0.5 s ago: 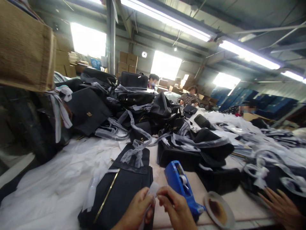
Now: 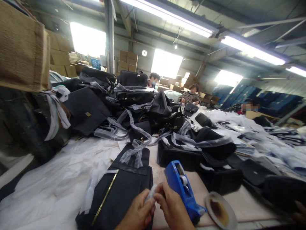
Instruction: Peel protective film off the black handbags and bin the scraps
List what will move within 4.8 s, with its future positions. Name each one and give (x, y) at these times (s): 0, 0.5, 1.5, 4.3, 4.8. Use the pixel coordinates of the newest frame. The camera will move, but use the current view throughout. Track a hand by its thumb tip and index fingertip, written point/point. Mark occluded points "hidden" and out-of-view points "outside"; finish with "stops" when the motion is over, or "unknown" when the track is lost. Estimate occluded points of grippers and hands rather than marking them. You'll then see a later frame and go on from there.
folded white protective film strip: (151, 195) (155, 201) (147, 209) (146, 203) (144, 202)
left hand: (157, 197)/(155, 204) (162, 203)/(162, 208) (148, 200)/(154, 212) (151, 210)/(145, 221) (151, 209)/(144, 216)
right hand: (158, 195)/(156, 194) (162, 199)/(160, 186) (154, 186)/(154, 195) (201, 203)/(201, 211) (205, 217)/(206, 229)

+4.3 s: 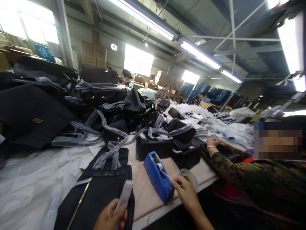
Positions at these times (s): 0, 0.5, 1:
left hand: (130, 202)/(125, 215) (129, 201)/(124, 211) (126, 199)/(124, 207)
right hand: (172, 180)/(173, 186) (176, 190)/(178, 199) (127, 208)/(123, 213)

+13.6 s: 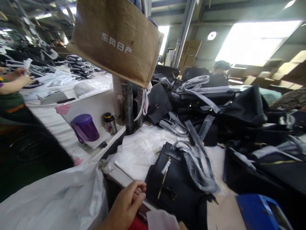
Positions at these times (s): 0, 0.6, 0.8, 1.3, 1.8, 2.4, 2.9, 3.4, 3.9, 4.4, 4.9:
black handbag with gold zipper: (178, 188) (178, 188) (182, 171) (183, 173) (180, 177) (181, 176) (181, 177) (182, 178) (181, 177) (178, 174) (176, 177)
white protective film sheet: hidden (179, 202) (175, 193) (170, 169) (163, 176) (160, 172) (164, 172) (165, 174) (166, 176) (161, 174) (162, 177)
left hand: (146, 192)/(148, 187) (163, 183)/(159, 183) (167, 175)/(167, 176) (167, 167)/(170, 166) (163, 161)/(166, 162) (159, 164)/(163, 166) (163, 170)/(167, 165) (165, 175)/(169, 172) (166, 175)/(169, 177) (164, 170)/(168, 171) (170, 174)/(172, 180)

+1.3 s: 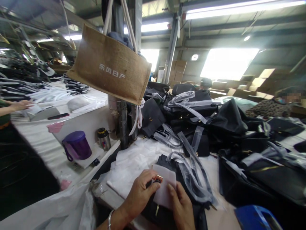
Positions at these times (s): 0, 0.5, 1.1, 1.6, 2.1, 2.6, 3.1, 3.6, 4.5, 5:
black handbag with gold zipper: (176, 188) (174, 193) (175, 191) (176, 192) (176, 193) (176, 193) (172, 190) (170, 193) (171, 195) (173, 195)
white protective film sheet: (164, 185) (158, 193) (154, 189) (158, 189) (160, 191) (161, 193) (155, 191) stops
left hand: (160, 183)/(163, 182) (157, 176)/(159, 178) (152, 181)/(157, 182) (157, 187)/(161, 180) (159, 192)/(163, 188) (160, 192)/(164, 194) (158, 186)/(162, 188) (164, 190)/(166, 197) (162, 189)/(167, 198) (164, 189)/(165, 193)
right hand: (169, 187)/(167, 184) (158, 194)/(157, 182) (158, 189)/(158, 180) (162, 190)/(164, 185) (161, 193)/(161, 192) (162, 194)/(163, 195) (161, 197)/(160, 185) (160, 189)/(162, 185) (164, 186)/(163, 190) (163, 185)/(163, 187)

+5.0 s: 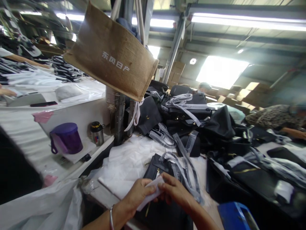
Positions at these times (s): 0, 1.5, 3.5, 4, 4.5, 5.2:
black handbag with gold zipper: (167, 193) (170, 196) hidden hidden (167, 199) (165, 191)
white protective film sheet: (152, 191) (153, 202) hidden hidden (152, 196) (152, 194)
right hand: (159, 184)/(158, 185) (165, 194)/(163, 195) outside outside (175, 208)/(171, 209) (163, 190)/(163, 178)

